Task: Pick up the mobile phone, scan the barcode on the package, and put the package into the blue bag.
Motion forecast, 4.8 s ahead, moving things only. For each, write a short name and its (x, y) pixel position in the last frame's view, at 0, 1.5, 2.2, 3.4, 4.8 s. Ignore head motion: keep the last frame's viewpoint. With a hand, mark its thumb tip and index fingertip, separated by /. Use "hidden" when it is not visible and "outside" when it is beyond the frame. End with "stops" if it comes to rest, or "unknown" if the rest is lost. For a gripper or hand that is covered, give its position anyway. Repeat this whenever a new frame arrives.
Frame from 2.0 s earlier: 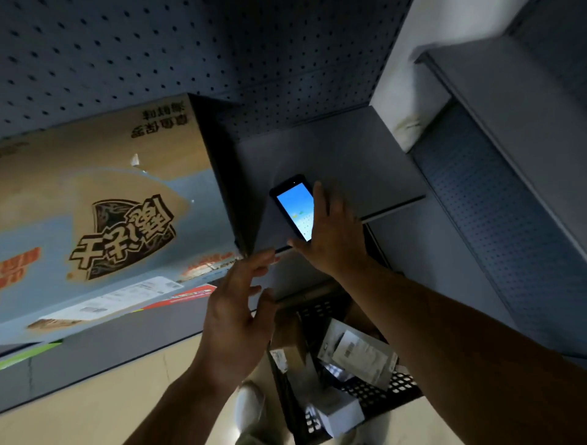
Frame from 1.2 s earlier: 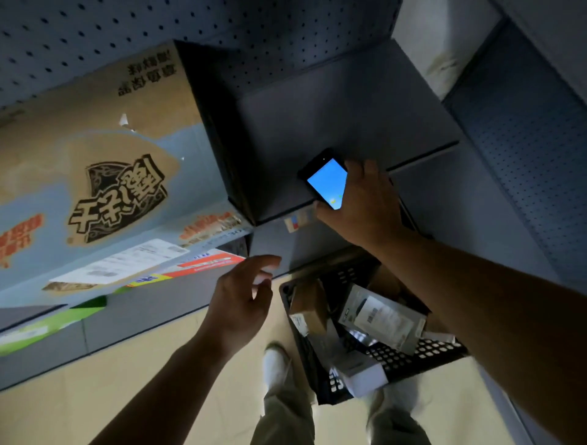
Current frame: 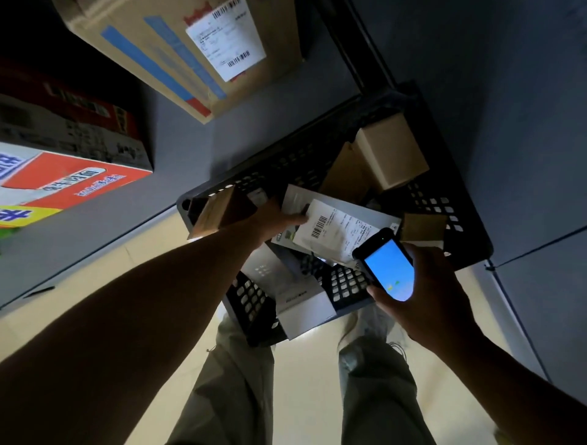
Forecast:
black mobile phone: (388, 267) (344, 280) hidden hidden hidden
flat gray package with label: (335, 229) (206, 139) hidden hidden hidden
left hand: (307, 222)/(294, 201) (22, 108)/(48, 70) unknown
right hand: (368, 293)/(403, 250) (278, 413)/(407, 185) unknown

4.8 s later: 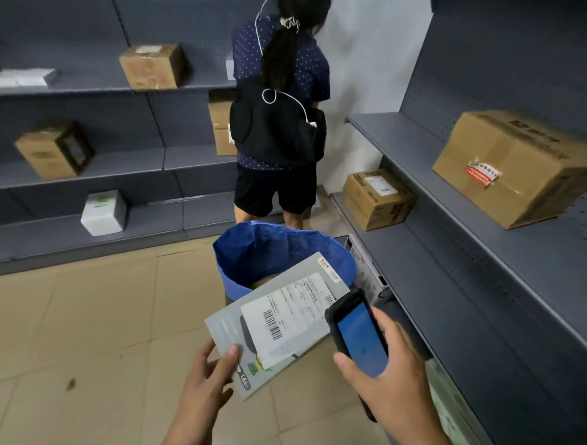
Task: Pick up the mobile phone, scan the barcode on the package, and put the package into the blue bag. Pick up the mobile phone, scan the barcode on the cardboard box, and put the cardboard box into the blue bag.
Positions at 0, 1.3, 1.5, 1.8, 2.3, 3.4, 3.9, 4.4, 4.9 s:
black mobile phone: (361, 337) (350, 262) (344, 260) (351, 270) (394, 313) hidden hidden hidden hidden
flat gray package with label: (278, 321) (298, 289) (299, 305) (287, 303) (287, 303) hidden hidden hidden hidden
left hand: (237, 353)/(228, 332) (291, 262)/(275, 258) (287, 283)/(275, 277) (282, 299)/(277, 289) (337, 315)/(343, 304) unknown
right hand: (337, 367)/(361, 310) (336, 270)/(359, 254) (329, 266)/(354, 252) (333, 275)/(362, 263) (369, 312)/(413, 308) unknown

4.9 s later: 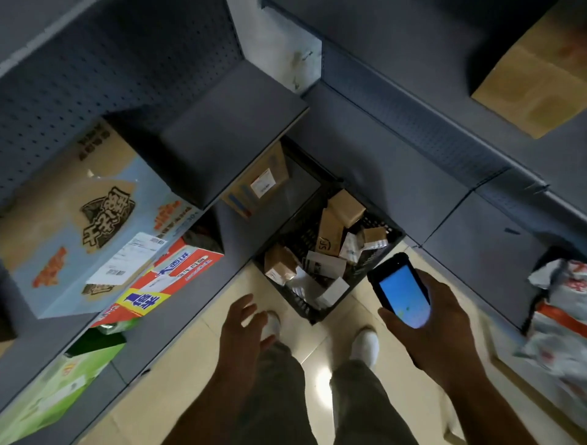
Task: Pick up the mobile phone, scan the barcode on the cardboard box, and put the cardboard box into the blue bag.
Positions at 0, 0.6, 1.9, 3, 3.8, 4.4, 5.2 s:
black mobile phone: (403, 293) (323, 282) (343, 280) (291, 376) outside outside outside
small cardboard box with white label: (281, 264) (282, 264) (298, 242) (159, 339) outside outside outside
left hand: (264, 313)/(256, 296) (281, 278)/(273, 252) (283, 219)/(287, 227) (6, 372)/(65, 374) outside outside outside
right hand: (376, 310)/(402, 280) (311, 296)/(329, 268) (331, 303)/(353, 269) outside/(291, 328) unknown

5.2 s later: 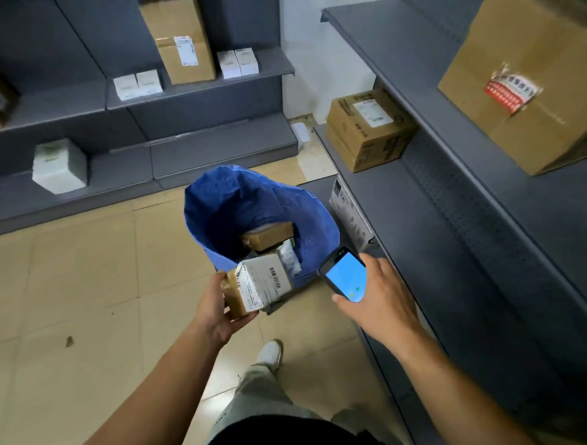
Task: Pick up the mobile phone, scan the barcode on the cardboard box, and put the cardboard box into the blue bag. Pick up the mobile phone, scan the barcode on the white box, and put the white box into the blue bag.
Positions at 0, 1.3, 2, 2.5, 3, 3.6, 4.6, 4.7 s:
black mobile phone: (347, 276) outside hidden hidden hidden outside outside outside
left hand: (228, 275)/(242, 281) (506, 368)/(524, 375) unknown
right hand: (333, 299)/(360, 255) outside unknown

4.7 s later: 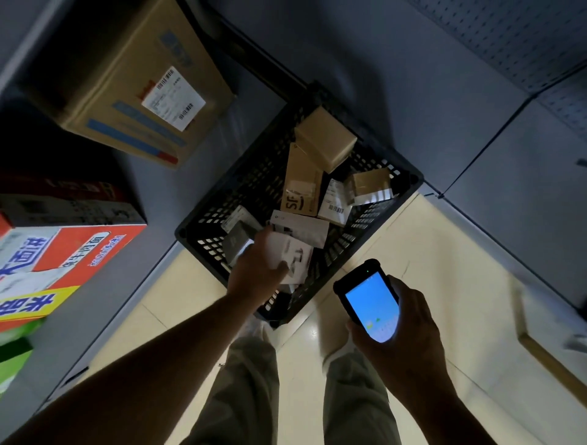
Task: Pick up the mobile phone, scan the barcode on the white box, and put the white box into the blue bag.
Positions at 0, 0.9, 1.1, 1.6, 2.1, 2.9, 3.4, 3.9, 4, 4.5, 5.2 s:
black mobile phone: (371, 304) (345, 313) (336, 319) (347, 314) (359, 330) hidden hidden hidden hidden hidden hidden
white box with barcode: (288, 258) (265, 249) (263, 275) (262, 295) (241, 297) hidden hidden hidden hidden hidden hidden
left hand: (283, 261)/(273, 228) (238, 277)/(256, 252) (244, 297)/(261, 284) (234, 305)/(259, 299) (229, 329)/(240, 288) unknown
right hand: (346, 328)/(384, 284) (322, 344)/(359, 289) (315, 351)/(348, 294) (347, 357)/(354, 289) (341, 386)/(368, 289) unknown

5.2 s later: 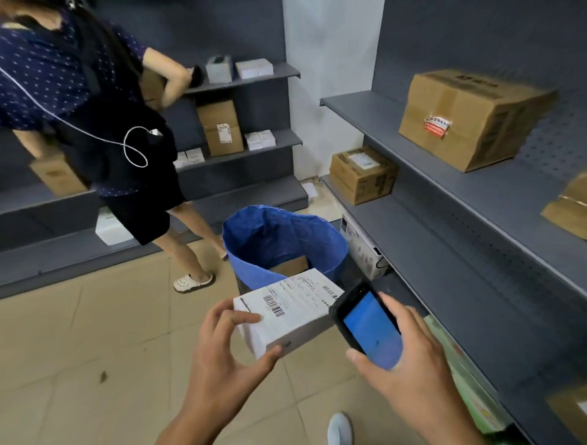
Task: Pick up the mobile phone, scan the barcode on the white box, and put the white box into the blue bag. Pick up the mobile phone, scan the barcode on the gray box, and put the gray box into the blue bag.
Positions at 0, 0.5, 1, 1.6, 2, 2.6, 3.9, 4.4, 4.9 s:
black mobile phone: (370, 327) (329, 219) (324, 200) (340, 224) (449, 343) hidden hidden outside outside
white box with barcode: (288, 312) (286, 237) (272, 207) (296, 219) hidden hidden hidden hidden hidden
left hand: (279, 356)/(260, 325) (284, 264)/(267, 251) (265, 226)/(256, 216) (306, 235)/(303, 208) (402, 296)/(421, 246) outside unknown
right hand: (352, 362)/(374, 297) (318, 236)/(332, 203) (310, 210)/(330, 191) (323, 234)/(351, 211) (412, 341)/(475, 335) unknown

